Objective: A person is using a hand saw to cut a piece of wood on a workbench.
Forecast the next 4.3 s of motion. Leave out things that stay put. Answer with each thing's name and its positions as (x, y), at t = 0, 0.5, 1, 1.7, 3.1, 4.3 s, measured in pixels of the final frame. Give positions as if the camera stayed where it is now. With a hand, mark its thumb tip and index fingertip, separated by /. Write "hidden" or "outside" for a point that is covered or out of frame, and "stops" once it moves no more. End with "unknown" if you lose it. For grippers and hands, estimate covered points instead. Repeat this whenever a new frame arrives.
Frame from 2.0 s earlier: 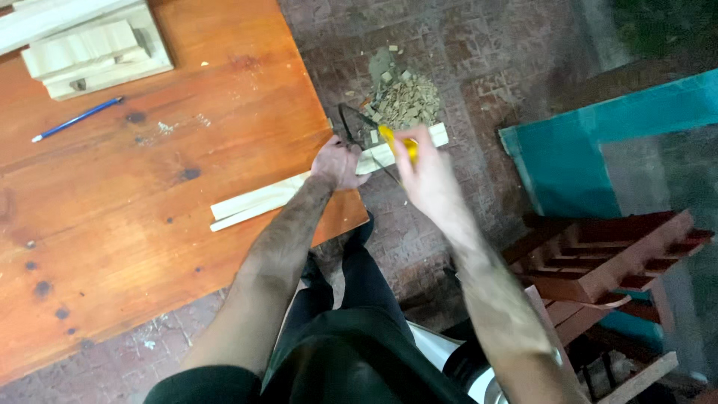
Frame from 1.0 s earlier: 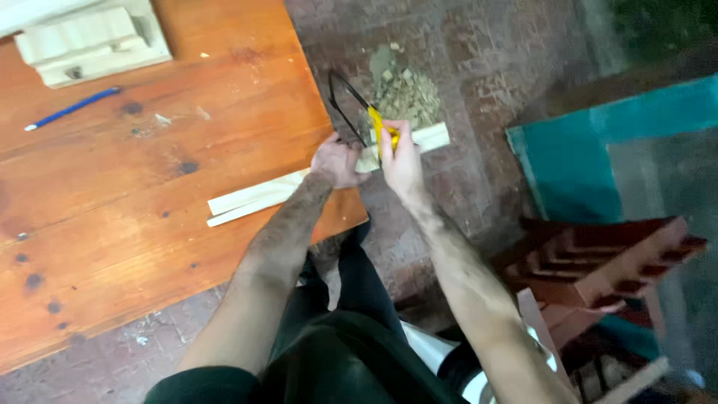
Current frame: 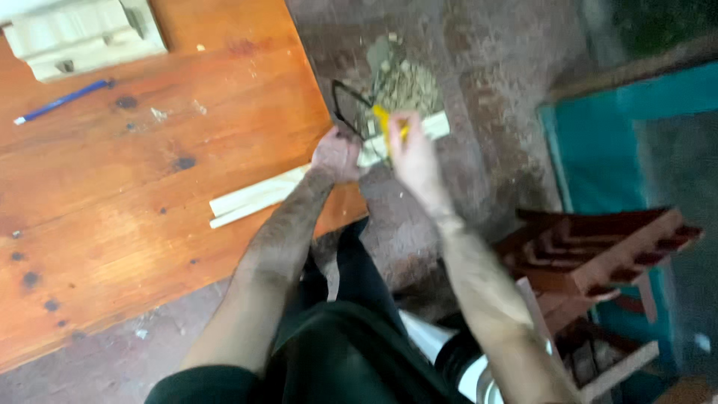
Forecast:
hacksaw with yellow handle: (378, 111) (391, 128) (395, 136) (394, 120) (492, 129) (471, 164)
long pale split wooden strip: (294, 181) (297, 191) (296, 186) (300, 178) (287, 165) (286, 193)
left hand: (369, 169)/(354, 150) (373, 176)/(355, 157) (369, 177)/(355, 156) (371, 164)/(357, 150) (363, 158)/(355, 152) (360, 186)/(352, 162)
right hand: (386, 124)/(389, 120) (403, 142)/(405, 135) (406, 161)/(410, 150) (410, 149)/(411, 139) (515, 176)/(493, 195) (494, 198)/(478, 226)

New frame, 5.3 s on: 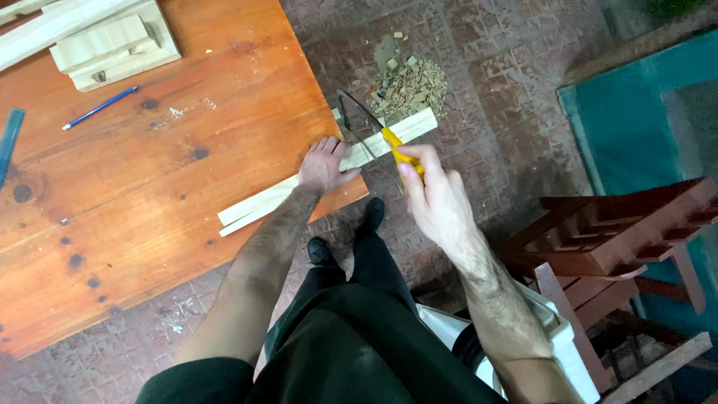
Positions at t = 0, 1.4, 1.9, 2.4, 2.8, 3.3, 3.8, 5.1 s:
hacksaw with yellow handle: (388, 135) (356, 115) (348, 106) (350, 113) (350, 111) (358, 122) (372, 120) (371, 114)
left hand: (358, 172)/(346, 150) (363, 168)/(355, 153) (361, 168)/(358, 149) (361, 172)/(355, 156) (360, 170)/(354, 151) (362, 170)/(358, 151) (362, 170)/(353, 155) (363, 172)/(364, 150)
right hand: (404, 166)/(398, 156) (365, 124)/(359, 122) (354, 112)/(348, 110) (359, 117)/(351, 116) (358, 114)/(350, 112) (373, 137)/(362, 128) (390, 135)/(378, 124) (375, 126)/(370, 122)

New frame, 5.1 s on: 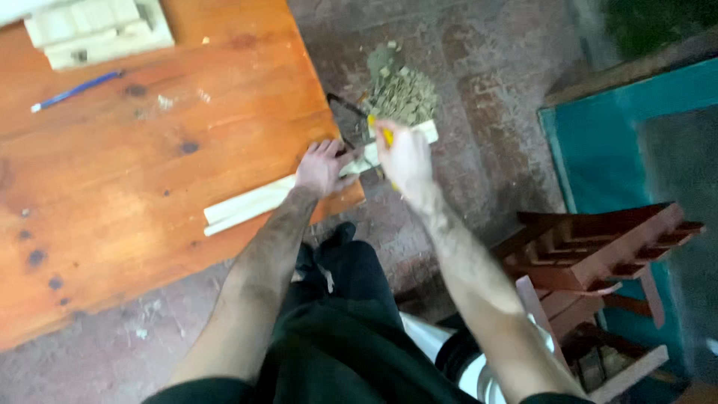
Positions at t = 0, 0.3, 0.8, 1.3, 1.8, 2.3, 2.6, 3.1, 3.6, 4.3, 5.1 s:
hacksaw with yellow handle: (372, 121) (384, 128) (370, 122) (363, 120) (359, 117) (382, 130) (385, 126) (394, 130) (376, 128) (380, 128) (384, 140)
right hand: (376, 134)/(371, 128) (389, 141)/(385, 137) (375, 140)/(368, 132) (369, 140)/(364, 131) (364, 135)/(360, 125) (396, 155)/(393, 131) (396, 141)/(393, 138) (408, 145)/(401, 138) (379, 142)/(377, 136) (390, 140)/(386, 136) (397, 156)/(393, 150)

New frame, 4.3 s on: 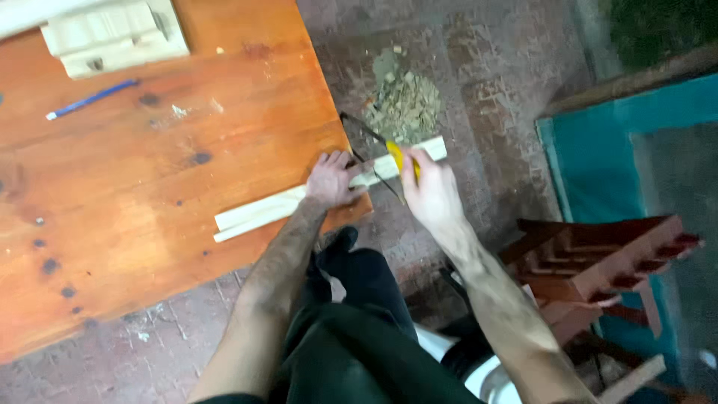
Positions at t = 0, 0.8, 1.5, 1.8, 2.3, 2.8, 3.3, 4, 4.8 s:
hacksaw with yellow handle: (392, 147) (396, 160) (378, 135) (396, 162) (397, 165) (394, 163) (396, 147) (372, 122) (369, 129)
right hand: (401, 160)/(397, 155) (409, 176)/(404, 170) (389, 144)/(386, 139) (405, 185)/(402, 175) (409, 198)/(405, 186) (407, 192)/(402, 180) (414, 160)/(409, 153) (373, 115)/(371, 118) (373, 129)/(372, 128)

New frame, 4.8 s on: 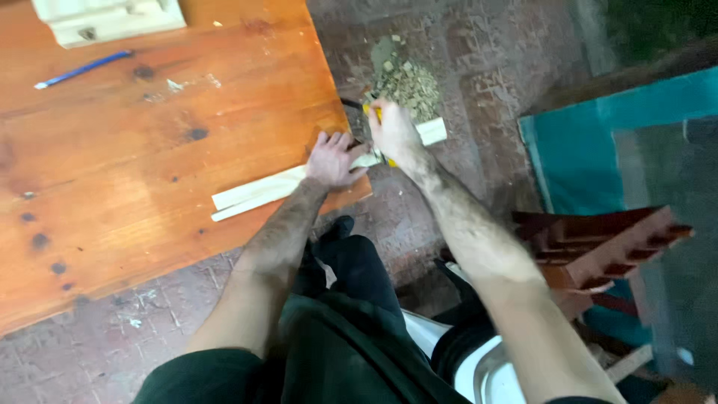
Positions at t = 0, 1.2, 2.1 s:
hacksaw with yellow handle: (368, 109) (387, 128) (381, 119)
left hand: (367, 170)/(362, 152) (364, 173)/(361, 155) (360, 174)/(346, 162)
right hand: (372, 108)/(370, 108) (390, 142)/(387, 135) (385, 130)/(381, 122)

